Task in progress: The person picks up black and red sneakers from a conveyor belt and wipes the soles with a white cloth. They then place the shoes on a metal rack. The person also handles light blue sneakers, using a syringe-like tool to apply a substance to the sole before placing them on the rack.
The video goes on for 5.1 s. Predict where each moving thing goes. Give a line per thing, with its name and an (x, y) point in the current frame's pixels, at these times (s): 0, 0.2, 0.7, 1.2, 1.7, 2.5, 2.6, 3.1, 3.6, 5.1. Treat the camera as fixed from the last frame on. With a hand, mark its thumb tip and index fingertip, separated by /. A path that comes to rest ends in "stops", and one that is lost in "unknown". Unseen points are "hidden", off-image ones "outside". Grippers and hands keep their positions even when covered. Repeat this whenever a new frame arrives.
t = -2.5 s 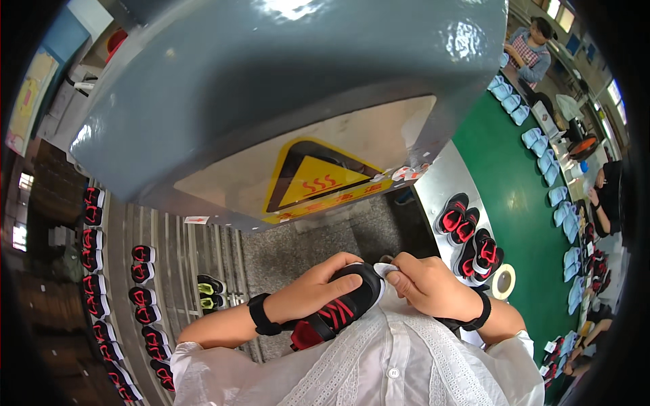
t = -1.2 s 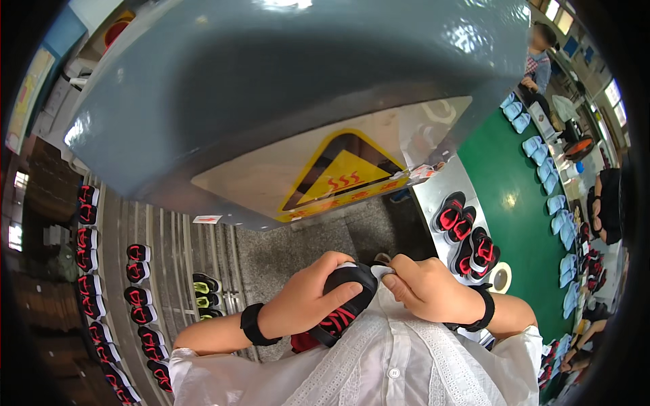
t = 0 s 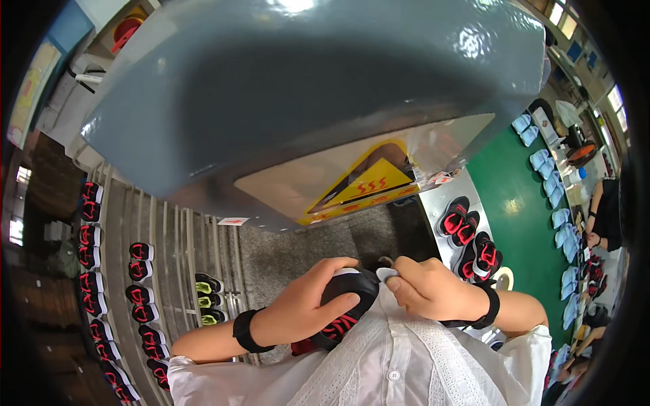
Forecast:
black and red sneaker: (342, 308) (332, 300) (343, 291) (347, 287) (344, 276) (344, 252) (356, 244) (415, 247) (477, 238) hidden
black and red sneaker: (485, 255) (485, 255) (485, 255) (485, 255) (485, 255) (485, 255) (485, 255) (485, 255) (505, 241) (510, 218)
white-wrapped flat hand tool: (386, 274) (386, 269) (378, 260) (374, 258) (368, 242) (377, 247) (382, 254) (468, 263) (495, 273) (510, 264)
left hand: (357, 298)/(351, 269) (343, 293)/(338, 265) (354, 290)/(341, 257) (356, 287)/(345, 257) (351, 272)/(340, 246) (340, 247)/(346, 222) (350, 228)/(355, 214) (428, 218)/(444, 234) (473, 219)/(477, 220) (491, 249)/(486, 234)
right hand: (389, 284)/(404, 283) (391, 276)/(402, 280) (382, 272)/(398, 267) (379, 271)/(399, 264) (372, 252)/(390, 250) (366, 262)/(376, 254) (372, 262)/(385, 245) (463, 271)/(475, 258) (489, 269)/(489, 270) (505, 256)/(515, 251)

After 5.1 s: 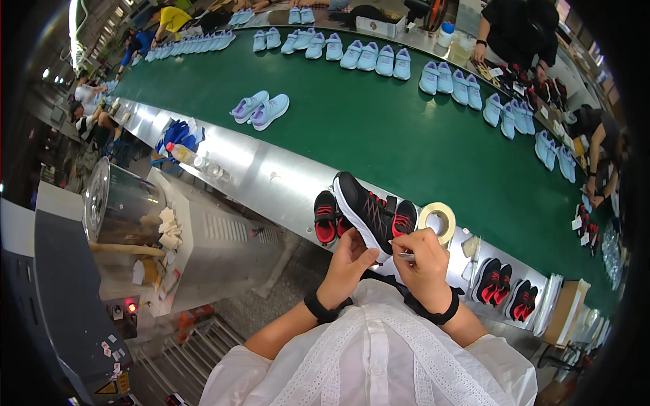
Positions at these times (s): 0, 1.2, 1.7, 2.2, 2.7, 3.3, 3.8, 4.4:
black and red sneaker: (365, 212) (354, 202) (230, 320) (167, 342) (162, 338) (157, 333) (152, 329) (159, 360)
white-wrapped flat hand tool: (406, 257) (471, 224) (308, 260) (222, 313) (199, 307) (193, 307) (187, 300) (231, 305)
left hand: (375, 250)/(366, 228) (336, 231)/(348, 221) (238, 306)/(253, 298) (153, 333)/(160, 314) (150, 326)/(162, 306) (141, 327)/(155, 301) (138, 327)/(151, 299) (173, 341)/(186, 320)
right hand: (397, 248)/(401, 241) (463, 227)/(470, 224) (307, 281)/(271, 244) (200, 316)/(193, 282) (181, 317)/(176, 279) (169, 315)/(168, 275) (162, 307)/(163, 269) (231, 326)/(211, 295)

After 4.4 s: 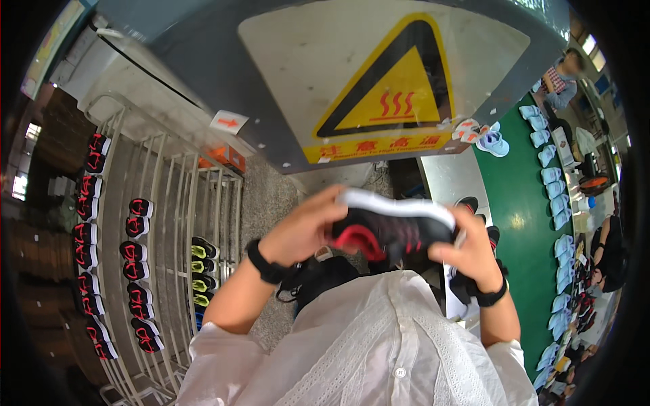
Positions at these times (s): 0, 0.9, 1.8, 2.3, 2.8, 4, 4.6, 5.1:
black and red sneaker: (482, 231) (482, 231) (482, 231) (482, 231) (482, 231) (482, 231) (480, 217) (487, 207)
black and red sneaker: (391, 226) (401, 298) (405, 288) (407, 281) (408, 279) (469, 246) (486, 237) (491, 234)
white-wrapped flat hand tool: (458, 242) (421, 261) (425, 255) (420, 265) (424, 260) (483, 283) (487, 256) (459, 231)
left hand: (346, 202)/(367, 197) (388, 280)/(396, 270) (387, 273)/(395, 262) (396, 291)/(402, 258) (400, 288)/(406, 256) (463, 252)/(456, 227) (453, 259)/(475, 244) (486, 234)/(482, 219)
right hand: (429, 253)/(434, 212) (406, 286)/(415, 279) (416, 271)/(419, 266) (424, 273)/(435, 269) (425, 274)/(440, 267) (474, 279)/(480, 274) (483, 252)/(492, 248) (499, 235)/(500, 232)

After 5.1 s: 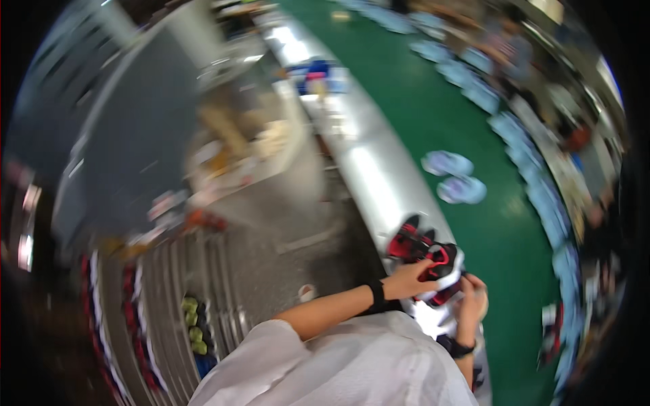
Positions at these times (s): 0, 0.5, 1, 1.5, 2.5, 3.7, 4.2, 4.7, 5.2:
black and red sneaker: (437, 259) (204, 304) (124, 243) (129, 244) hidden hidden hidden hidden hidden
black and red sneaker: (447, 285) (212, 283) (131, 225) (136, 232) hidden hidden hidden hidden hidden
white-wrapped flat hand tool: (414, 282) (377, 257) (341, 232) (330, 261) (447, 267) (454, 273) (476, 236) (462, 255) (440, 243)
light blue sneaker: (448, 164) (448, 164) (448, 164) (448, 164) (448, 164) (458, 206) (425, 197) (370, 172) (366, 163)
light blue sneaker with arrow sticker: (461, 190) (461, 190) (461, 190) (461, 190) (461, 190) (460, 238) (456, 216) (460, 215) (422, 222)
left hand: (437, 288)/(438, 269) (223, 286)/(220, 283) (145, 232)/(140, 234) (143, 234)/(138, 235) (393, 213)/(396, 199) (439, 230)/(444, 204) (407, 212)/(422, 198) (360, 182)/(361, 165) (420, 205)/(436, 227)
right hand: (464, 282)/(466, 277) (377, 245)/(377, 248) (319, 240)/(323, 243) (314, 268)/(315, 271) (453, 250)/(449, 252) (460, 256)/(470, 242) (456, 239)/(463, 214) (459, 234)/(477, 216) (430, 239)/(448, 228)

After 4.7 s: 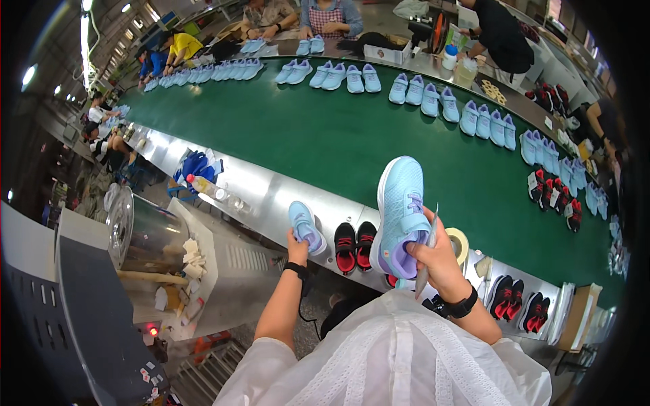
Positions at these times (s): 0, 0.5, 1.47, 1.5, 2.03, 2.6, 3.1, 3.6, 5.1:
white-wrapped flat hand tool: (429, 250) (404, 250) (429, 285) stops
light blue sneaker with arrow sticker: (401, 218) (383, 240) (362, 232) (361, 231) (372, 219) (351, 265) (341, 305) (332, 305) (317, 295)
glue syringe: hidden hidden hidden hidden hidden hidden (445, 249) (375, 282) (336, 279)
left hand: (305, 242)/(295, 227) (360, 239)/(390, 241) (353, 230)/(372, 235) (351, 229)/(370, 233) (353, 219)/(374, 220) (335, 240)/(357, 243) (351, 279)/(357, 291) (350, 278)/(342, 287) (332, 272)/(331, 284)
right hand: (409, 246)/(416, 209) (390, 263)/(400, 234) (477, 275)/(484, 266) (477, 275)/(483, 266) (462, 284)/(471, 273) (422, 316)/(419, 301) (471, 301)/(435, 280) (424, 300)/(399, 298) (371, 339)/(380, 301)

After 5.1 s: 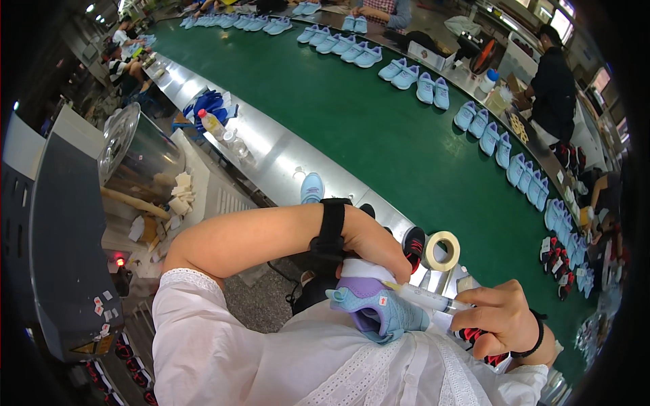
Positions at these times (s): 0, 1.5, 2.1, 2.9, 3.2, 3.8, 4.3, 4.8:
light blue sneaker: (312, 190) (312, 190) (312, 190) (312, 190) (312, 190) (312, 190) (273, 162) (264, 151)
light blue sneaker with arrow sticker: (378, 303) (348, 282) (336, 273) (291, 186) (289, 176) (338, 197) (302, 156) (282, 161)
glue syringe: (427, 298) (397, 284) (389, 281) (440, 285) hidden hidden hidden hidden
left hand: (395, 281)/(383, 290) (370, 262)/(357, 271) (357, 254)/(343, 263) (274, 182)/(296, 190) (272, 181)/(291, 179) (320, 198)/(334, 192) (268, 189)/(269, 183) (306, 224)/(301, 211)
right hand: (462, 362)/(459, 326) (432, 342)/(430, 317) (418, 339)/(419, 315) (433, 292)/(434, 291) (423, 289)/(429, 286) (334, 235)/(340, 223) (293, 181)/(300, 174) (342, 220)/(349, 216)

